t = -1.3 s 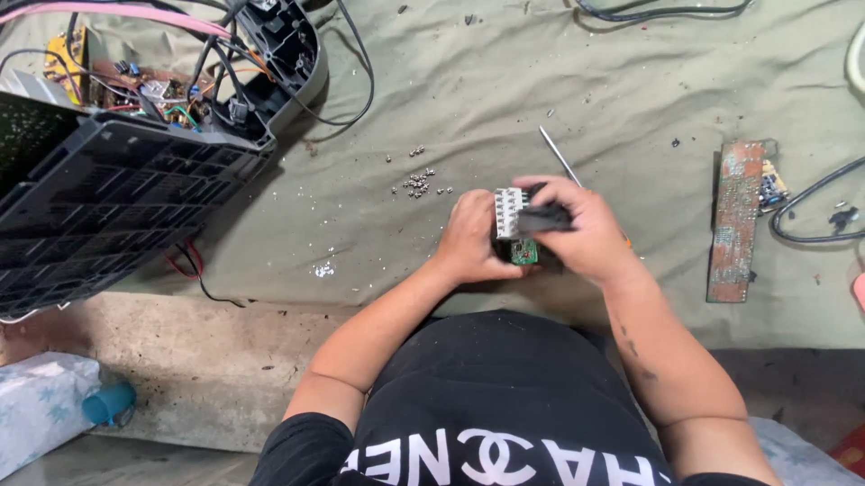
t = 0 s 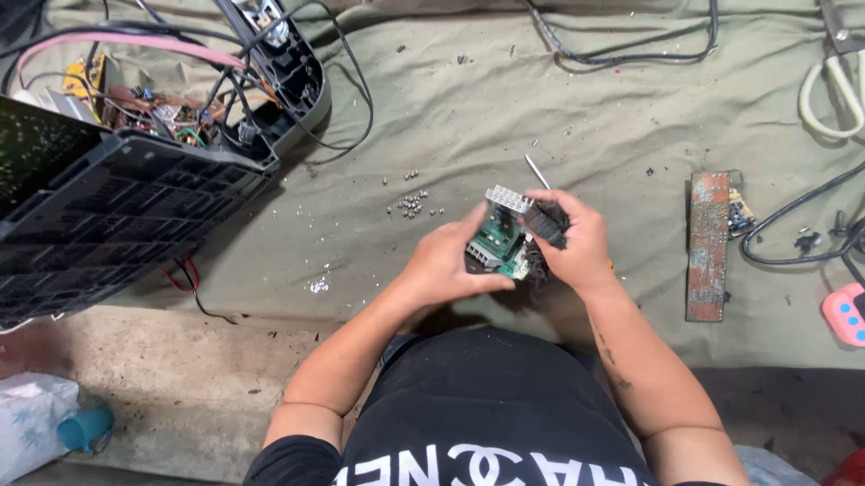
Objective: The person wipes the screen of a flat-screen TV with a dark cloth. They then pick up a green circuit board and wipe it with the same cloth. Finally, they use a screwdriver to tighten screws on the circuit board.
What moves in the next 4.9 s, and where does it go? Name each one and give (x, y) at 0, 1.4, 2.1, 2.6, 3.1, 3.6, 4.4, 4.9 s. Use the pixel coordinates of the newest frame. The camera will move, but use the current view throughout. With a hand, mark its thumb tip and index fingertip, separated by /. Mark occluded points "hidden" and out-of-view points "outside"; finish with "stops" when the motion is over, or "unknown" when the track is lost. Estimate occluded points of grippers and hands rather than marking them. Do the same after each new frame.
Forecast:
green circuit board with terminal blocks: (497, 235) (468, 235) (471, 236) (473, 237) (472, 229) (487, 242) (509, 263) (500, 257)
dark frayed cloth: (545, 232) (478, 228) (479, 232) (477, 218) (503, 232) (555, 216) (563, 211) (559, 171)
small white strip with holes: hidden hidden hidden hidden hidden (551, 241) (547, 220) (550, 227)
left hand: (513, 292)/(486, 206) (441, 202)/(495, 220) (440, 203)/(495, 218) (447, 203)/(499, 229) (443, 196)/(492, 212) (466, 219)/(486, 199) (493, 259)/(495, 228) (427, 228)/(429, 221)
right hand: (527, 224)/(525, 197) (489, 211)/(498, 206) (485, 226)/(495, 220) (481, 228)/(491, 223) (500, 231)/(511, 221) (583, 203)/(593, 199) (593, 194)/(608, 194) (604, 208)/(623, 203)

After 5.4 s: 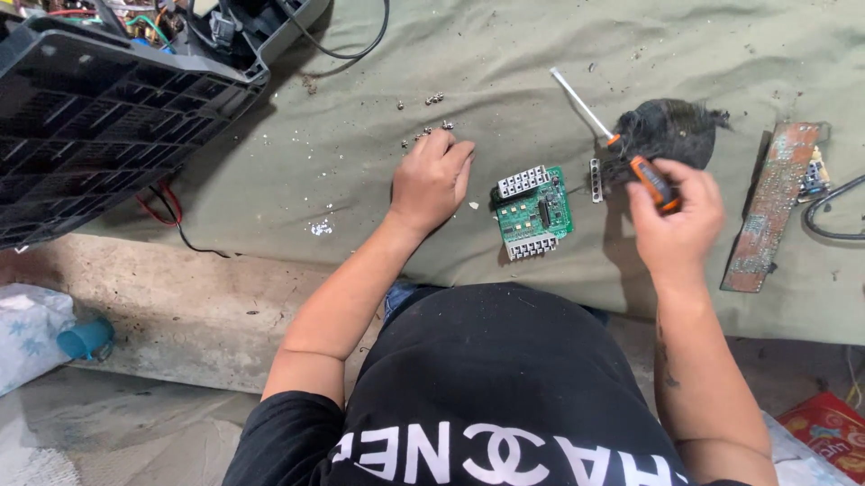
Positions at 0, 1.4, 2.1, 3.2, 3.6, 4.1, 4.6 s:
orange and black screwdriver: (626, 151) (695, 146) (716, 160) (752, 230) (748, 228) (737, 234) (725, 216)
left hand: (464, 155)/(467, 152) outside (480, 299)/(476, 295) (529, 221)/(536, 206) (530, 217)/(538, 204) (530, 217)/(539, 203) (531, 209)/(541, 187)
right hand: (640, 185)/(657, 165) (691, 148)/(709, 135) (743, 163)/(742, 144) outside outside outside outside

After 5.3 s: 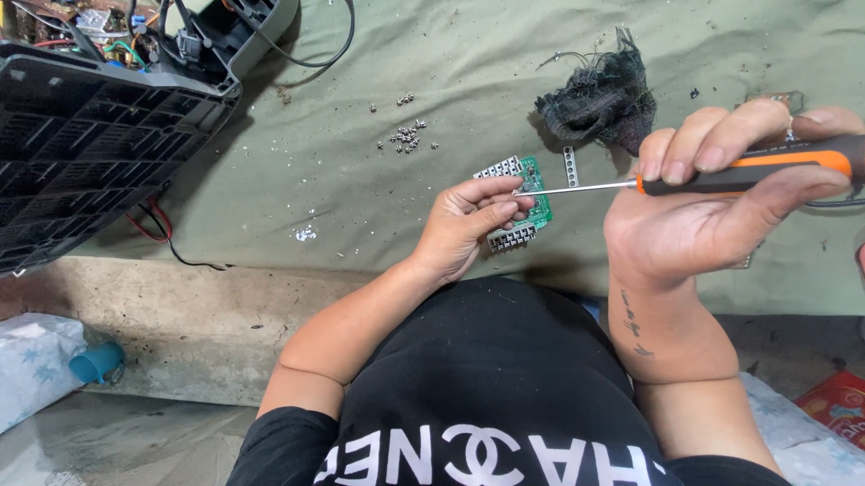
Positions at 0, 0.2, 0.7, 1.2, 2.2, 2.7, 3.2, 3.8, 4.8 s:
green circuit board with terminal blocks: (518, 200) (518, 200) (518, 200) (513, 201) (495, 188) (482, 130) stops
orange and black screwdriver: (655, 182) (654, 183) (673, 179) (541, 253) (564, 182) (555, 98) (653, 165) (642, 169) (588, 169)
small metal screw: (516, 193) (515, 195) (492, 171) (488, 184) (462, 238) (466, 203) (477, 165) (475, 162) (469, 160)
left hand: (514, 208)/(521, 183) (514, 208)/(520, 187) (490, 175)/(496, 165) (486, 187)/(489, 178) (462, 241)/(463, 233) (465, 206)/(465, 199) (476, 172)/(473, 161) (473, 165)/(473, 156) (470, 165)/(462, 150)
right hand: (830, 185)/(794, 128) (827, 185)/(790, 128) (738, 136)/(736, 119) (504, 257)/(506, 227) (543, 191)/(539, 151) (517, 102)/(508, 82) (643, 124)/(657, 121) (647, 136)/(654, 130) (647, 162)/(642, 137)

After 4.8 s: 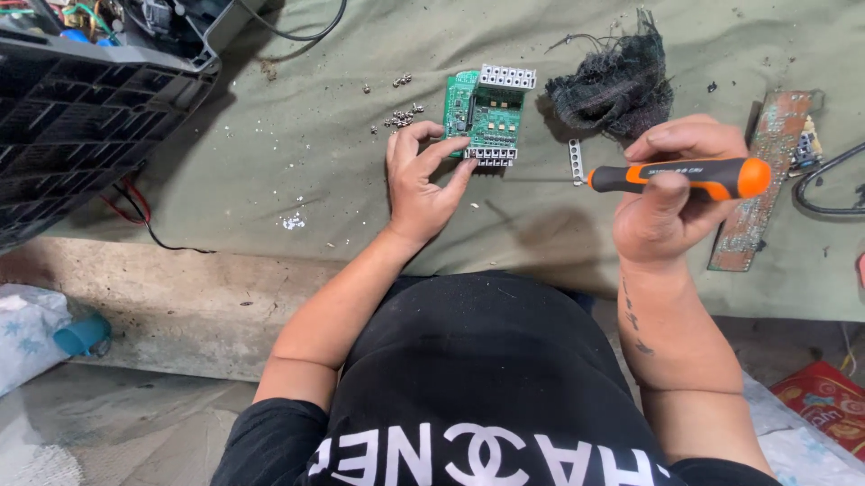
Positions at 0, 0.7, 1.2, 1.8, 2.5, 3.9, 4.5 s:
orange and black screwdriver: (604, 178) (570, 167) (559, 165) (540, 166) (532, 167) (550, 173) (651, 168)
left hand: (472, 158)/(465, 142) (468, 158)/(467, 148) (467, 157)/(469, 151) (470, 159)/(467, 148) (470, 160)/(470, 151) (465, 160)/(465, 152) (477, 159)/(475, 156)
right hand: (673, 179)/(665, 145) (619, 175)/(621, 153) (608, 173)/(610, 151) (547, 186)/(571, 157) (535, 188)/(558, 157) (578, 196)/(589, 164) (744, 139)/(710, 146)

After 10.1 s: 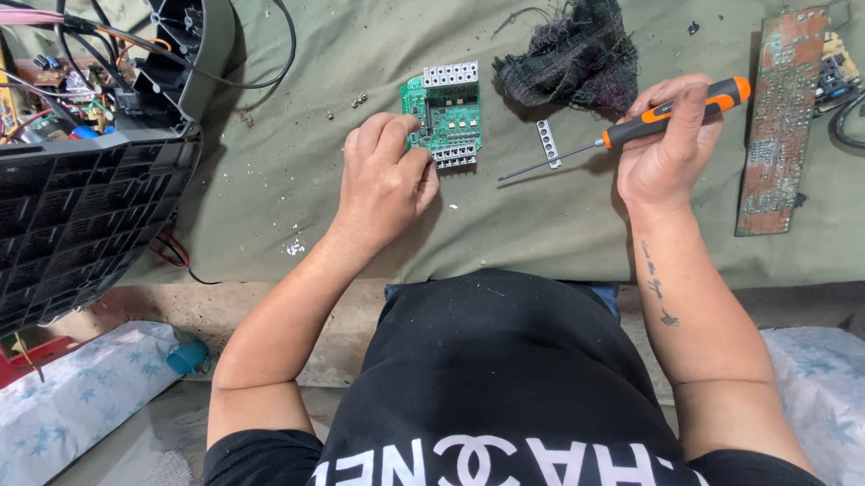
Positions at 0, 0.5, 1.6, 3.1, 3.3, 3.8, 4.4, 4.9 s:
orange and black screwdriver: (618, 135) (619, 134) (569, 162) (397, 175) (397, 174) (397, 183) (399, 176) (370, 166)
left hand: (425, 156)/(413, 166) (422, 154)/(415, 166) (431, 171)/(422, 151) stops
right hand: (696, 90)/(661, 106) (701, 88)/(662, 104) (640, 129)/(644, 115) (385, 177)/(424, 149) (384, 174)/(424, 148) (390, 170)/(420, 163) (402, 161)/(417, 132) (352, 159)/(388, 140)

